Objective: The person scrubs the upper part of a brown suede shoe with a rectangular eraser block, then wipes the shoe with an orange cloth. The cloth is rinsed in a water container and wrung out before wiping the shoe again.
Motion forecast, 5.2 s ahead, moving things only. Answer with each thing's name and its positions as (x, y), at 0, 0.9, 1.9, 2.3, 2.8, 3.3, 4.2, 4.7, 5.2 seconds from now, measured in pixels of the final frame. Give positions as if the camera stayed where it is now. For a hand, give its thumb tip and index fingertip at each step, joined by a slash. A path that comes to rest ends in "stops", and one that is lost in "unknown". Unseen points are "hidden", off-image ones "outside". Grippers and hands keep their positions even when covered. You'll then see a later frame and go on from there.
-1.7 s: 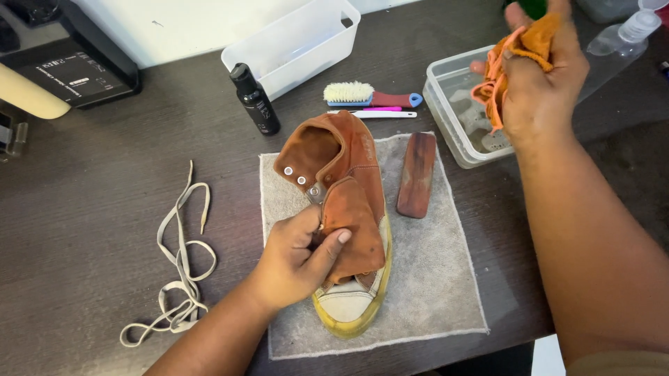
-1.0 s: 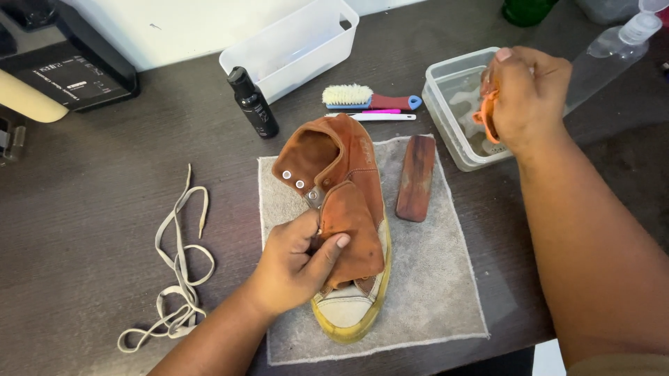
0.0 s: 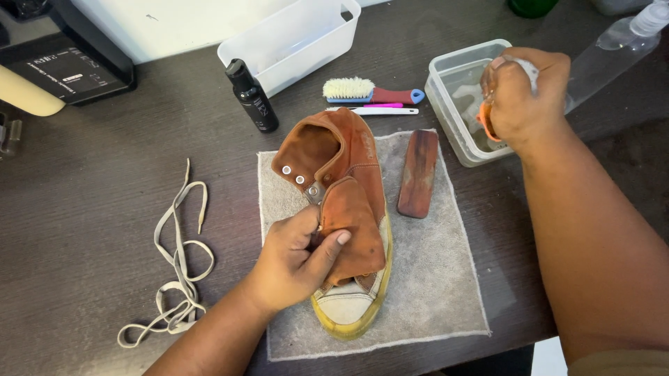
orange cloth: (488, 115) (515, 57) (517, 63) (523, 54) (516, 34) (511, 33) (508, 39) (525, 20) (278, 281)
brown suede shoe: (345, 220) (344, 221) (345, 220) (345, 220) (346, 220) (347, 217) (347, 217) (338, 222) (323, 224)
left hand: (343, 234)/(329, 241) (342, 235)/(329, 242) (343, 235)/(329, 242) (343, 234)/(331, 241) (342, 234)/(332, 242) (343, 234)/(334, 238) (343, 232)/(329, 240) (306, 215)/(316, 188) (301, 213)/(302, 189)
right hand: (499, 59)/(496, 91) (490, 54)/(519, 43) (496, 46)/(503, 66) (505, 36)/(517, 45) (482, 51)/(506, 19) (489, 49)/(501, 30) (479, 52)/(506, 46) (481, 32)/outside (281, 263)/(262, 265)

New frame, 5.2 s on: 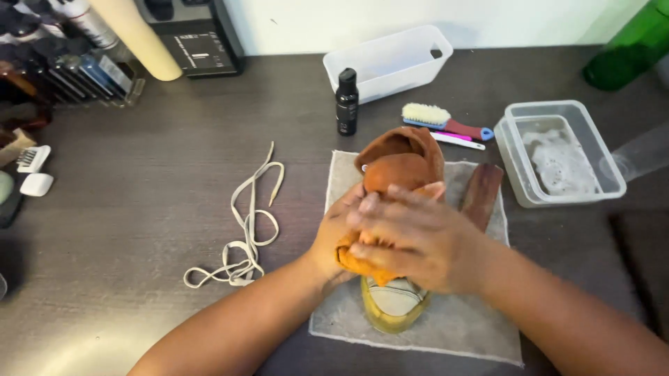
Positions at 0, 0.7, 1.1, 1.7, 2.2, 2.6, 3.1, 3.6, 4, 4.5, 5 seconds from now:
orange cloth: (368, 255) (378, 250) (499, 152) (399, 197) (432, 207) (395, 223) (402, 210) (427, 207) (446, 194) (438, 183) (433, 177)
left hand: (382, 209)/(385, 190) (380, 201)/(392, 199) (380, 196)/(396, 185) (378, 193)/(394, 183) (376, 190)/(391, 187) (372, 190)/(398, 182) (378, 192)/(391, 189) (378, 185)/(395, 183) (377, 183)/(392, 183) (379, 183)/(396, 184) (385, 194)/(405, 192)
right hand: (372, 241)/(359, 238) (378, 242)/(363, 237) (488, 164)/(494, 170) (387, 236)/(392, 173) (433, 237)/(439, 192) (404, 255)/(387, 227) (413, 246)/(411, 216) (431, 242)/(413, 217) (447, 215)/(434, 196) (449, 208)/(433, 187) (453, 204)/(433, 186)

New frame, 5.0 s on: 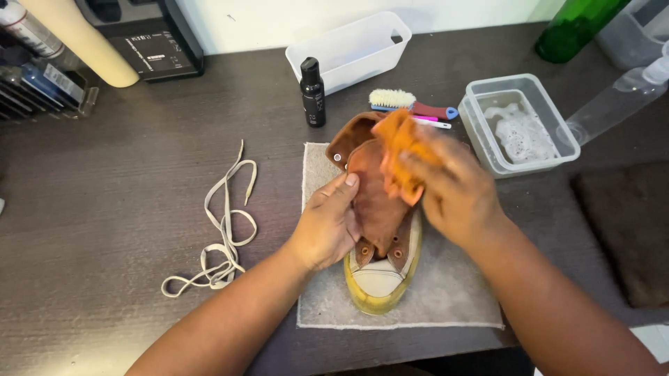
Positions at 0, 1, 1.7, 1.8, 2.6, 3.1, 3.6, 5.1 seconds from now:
orange cloth: (402, 153) (375, 194) (432, 169) (426, 178) (386, 190) (359, 204) (359, 217) (402, 175)
left hand: (359, 175)/(378, 171) (357, 185)/(376, 176) (357, 177)/(376, 165) (356, 178)/(375, 165) (356, 180)/(375, 170) (354, 183)/(371, 171) (352, 180)/(366, 184) (358, 176)/(370, 175)
right hand: (425, 178)/(404, 162) (387, 210)/(374, 197) (476, 159)/(465, 134) (449, 183)/(445, 144) (406, 199)/(382, 194) (399, 189)/(395, 167) (425, 180)/(408, 162) (434, 184)/(416, 163)

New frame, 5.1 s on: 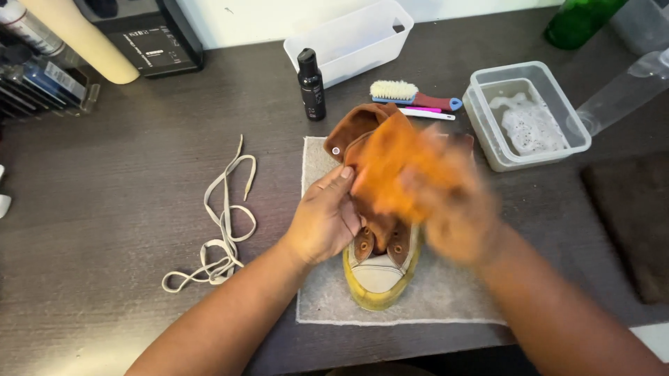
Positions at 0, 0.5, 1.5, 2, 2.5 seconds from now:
orange cloth: (398, 169) (448, 126) (525, 275) (623, 247) (591, 296)
left hand: (354, 171)/(366, 170) (350, 170)/(363, 162) (353, 185)/(363, 165) stops
right hand: (432, 178)/(412, 156) (476, 152)/(465, 116) (552, 299)/(546, 275) (653, 254)/outside (582, 319)/(585, 285)

